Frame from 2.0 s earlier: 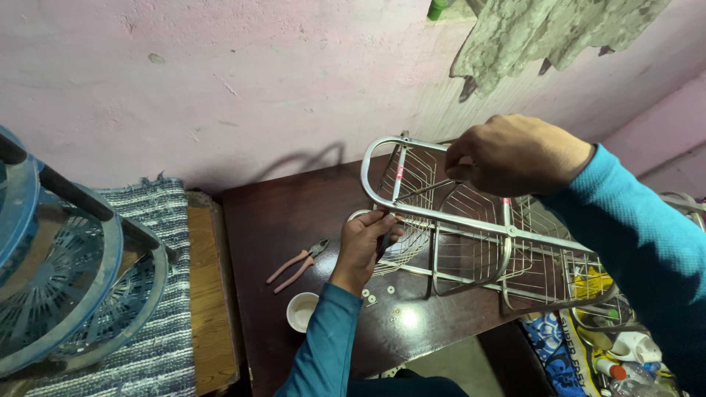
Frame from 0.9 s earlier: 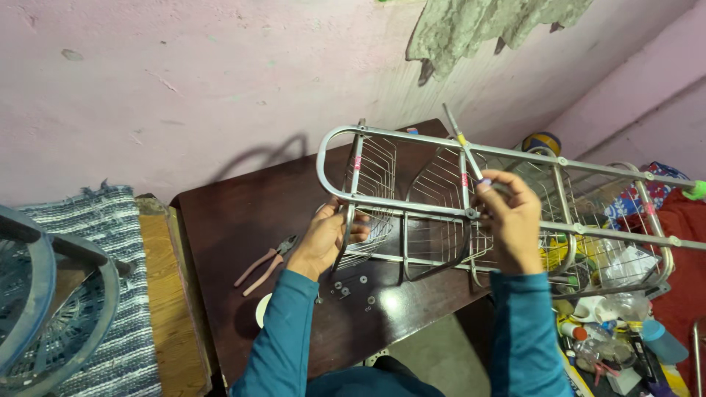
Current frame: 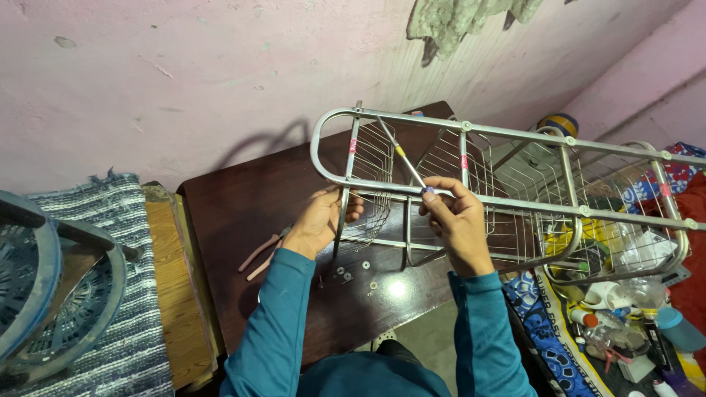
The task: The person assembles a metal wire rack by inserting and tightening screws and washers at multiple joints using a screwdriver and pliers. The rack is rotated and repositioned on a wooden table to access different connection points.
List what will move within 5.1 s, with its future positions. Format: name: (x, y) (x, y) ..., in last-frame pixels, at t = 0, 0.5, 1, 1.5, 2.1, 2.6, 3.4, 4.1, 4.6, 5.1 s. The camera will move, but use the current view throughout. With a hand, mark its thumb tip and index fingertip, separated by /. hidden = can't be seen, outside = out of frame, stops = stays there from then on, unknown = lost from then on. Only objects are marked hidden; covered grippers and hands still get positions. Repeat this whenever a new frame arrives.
purple-handled screwdriver: (410, 168) (386, 175) (376, 175) (382, 182) (390, 179) (379, 176) (382, 173) (354, 162) (363, 156) (360, 153)
right hand: (427, 195)/(424, 184) (405, 202)/(402, 190) (396, 203)/(392, 191) (394, 210)/(402, 186) (401, 206)/(404, 189) (396, 203)/(394, 192) (379, 188)/(381, 192) (346, 181)/(360, 178) (348, 181)/(355, 177) (351, 183)/(359, 182)

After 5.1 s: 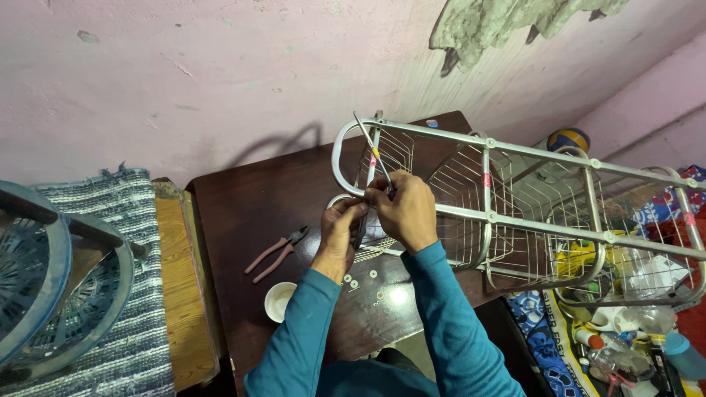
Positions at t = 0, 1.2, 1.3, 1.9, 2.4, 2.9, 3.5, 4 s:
purple-handled screwdriver: (381, 162) (424, 228) (432, 218) (422, 131) (408, 125) (402, 124) (407, 132) (411, 127)
left hand: (363, 207)/(365, 202) (316, 239)/(311, 237) (333, 214)/(329, 196) (377, 170)/(387, 162) (385, 172)/(389, 165) stops
right hand: (370, 192)/(377, 191) (439, 251)/(443, 205) (460, 236)/(456, 187) (407, 147)/(408, 113) (402, 137)/(405, 111) (398, 139)/(399, 114) (399, 144)/(402, 120) (405, 141)/(406, 115)

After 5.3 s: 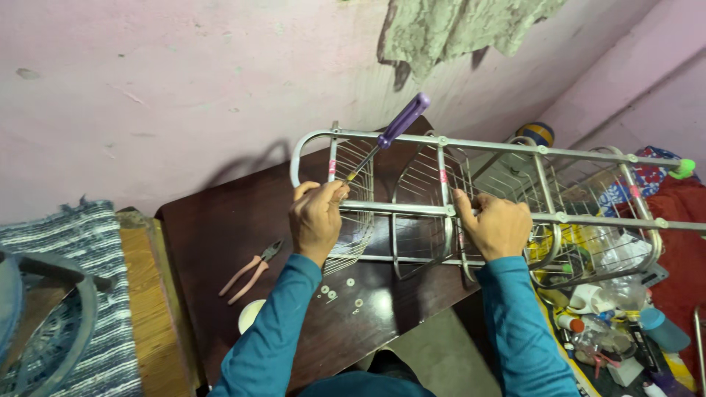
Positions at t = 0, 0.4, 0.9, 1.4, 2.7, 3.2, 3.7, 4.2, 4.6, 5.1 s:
metal wire rack with pink stickers: (477, 210) (512, 198) (560, 186) (589, 195) (538, 194) stops
purple-handled screwdriver: (383, 143) (419, 139) (492, 139) (503, 151) (530, 234) (529, 263) (531, 237) (531, 232) (531, 218) (483, 184)
left hand: (341, 186)/(343, 185) (388, 183)/(389, 182) (457, 185)/(456, 183) (462, 191)/(460, 187) (448, 239)/(446, 202) (450, 236)/(447, 213) (447, 233)/(445, 214) (448, 230)/(444, 214) (449, 228)/(445, 215) (449, 220)/(446, 214)
right hand: (458, 193)/(477, 204) (500, 183)/(513, 195) (546, 171)/(558, 184) (575, 113)/(525, 112) (564, 242)/(550, 241) (566, 269)/(553, 268) (565, 229)/(557, 235) (563, 223)/(555, 228) (551, 204)/(552, 216) (476, 155)/(494, 160)

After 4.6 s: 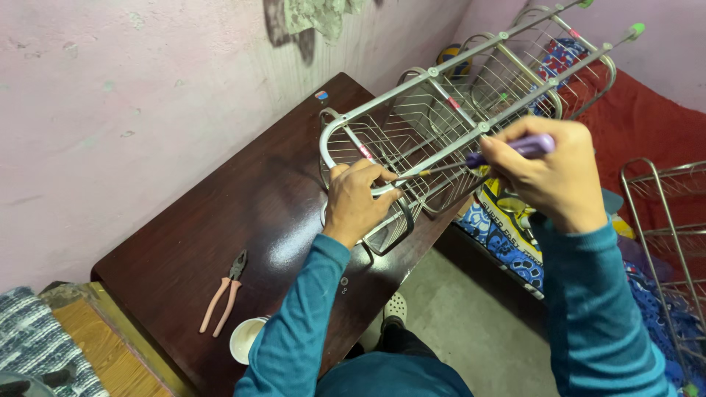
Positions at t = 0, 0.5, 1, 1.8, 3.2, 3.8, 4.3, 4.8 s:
metal wire rack with pink stickers: (470, 129) (470, 133) (468, 129) (490, 110) (448, 132) stops
purple-handled screwdriver: (472, 161) (413, 143) (414, 147) (424, 125) (434, 147) (433, 145) stops
left hand: (400, 193)/(392, 181) (397, 185)/(393, 180) (393, 184)/(390, 181) (359, 192)/(345, 144) (366, 198)/(386, 160) (366, 195)/(391, 166) (368, 205)/(402, 182) (368, 204)/(402, 180)
right hand: (487, 141)/(492, 151) (395, 114)/(417, 113) (440, 62)/(414, 113) (433, 74)/(429, 124) (489, 47)/(475, 113) (488, 45)/(471, 110) (491, 43)/(475, 107) (492, 38)/(475, 104)

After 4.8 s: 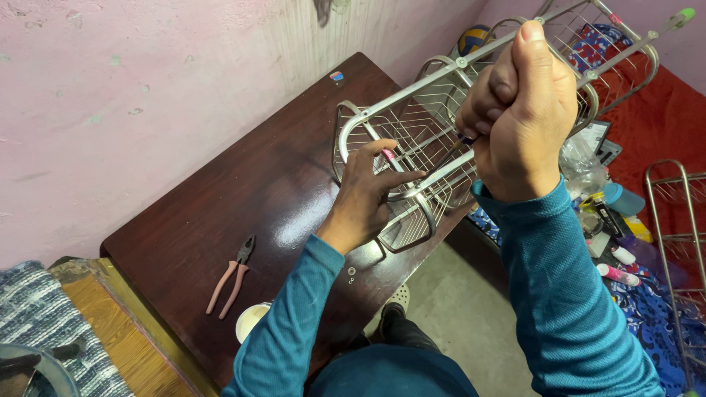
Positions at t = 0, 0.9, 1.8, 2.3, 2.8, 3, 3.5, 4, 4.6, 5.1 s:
purple-handled screwdriver: (464, 141) (451, 154) (439, 155) (445, 151) (444, 135) (450, 148) (446, 137) (449, 137) (448, 148) (440, 141)
left hand: (382, 198)/(421, 176) (430, 170)/(440, 158) (430, 177)/(437, 176) (429, 173)/(434, 174) stops
right hand: (543, 28)/(513, 102) (528, 58)/(488, 115) (470, 61)/(473, 126) (493, 52)/(477, 124) (483, 40)/(481, 112) (520, 63)/(487, 132) (500, 8)/(503, 96) (516, 19)/(489, 93) (518, 39)/(492, 110) (489, 39)/(470, 104)

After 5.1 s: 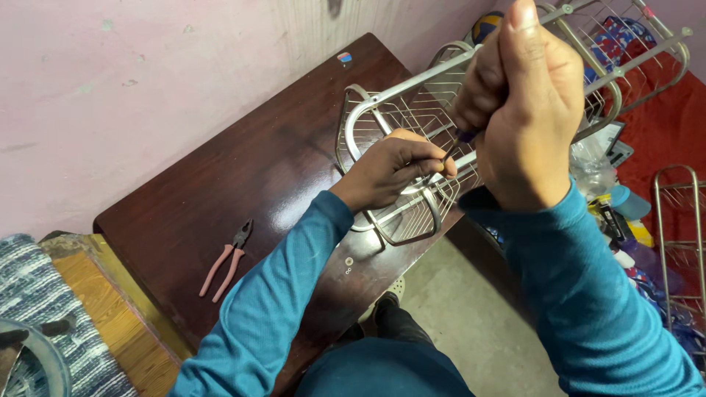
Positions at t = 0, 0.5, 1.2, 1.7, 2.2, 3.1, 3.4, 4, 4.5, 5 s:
metal wire rack with pink stickers: (491, 117) (490, 119) (492, 119) (477, 145) (488, 137) (485, 133) (490, 131) (484, 145) stops
purple-handled screwdriver: (463, 137) (468, 154) (474, 138) (498, 152) (544, 136) (593, 116) (610, 116) (552, 147) (546, 159) (539, 159)
left hand: (447, 167)/(450, 171) (447, 174)/(452, 173) (442, 166)/(448, 169) (390, 196)/(363, 198) (338, 192)/(290, 185) (386, 118)/(386, 105) (390, 119)/(386, 105) (397, 118)/(384, 102) (399, 110)/(381, 114) (397, 111)/(378, 109)
right hand: (530, 27)/(500, 99) (550, 67)/(526, 123) (473, 77)/(475, 96) (503, 143)/(523, 138) (560, 139)/(562, 131) (626, 104)/(602, 109) (645, 101)/(620, 104) (569, 147)/(559, 139) (581, 161)/(545, 141) (571, 162)/(563, 147)

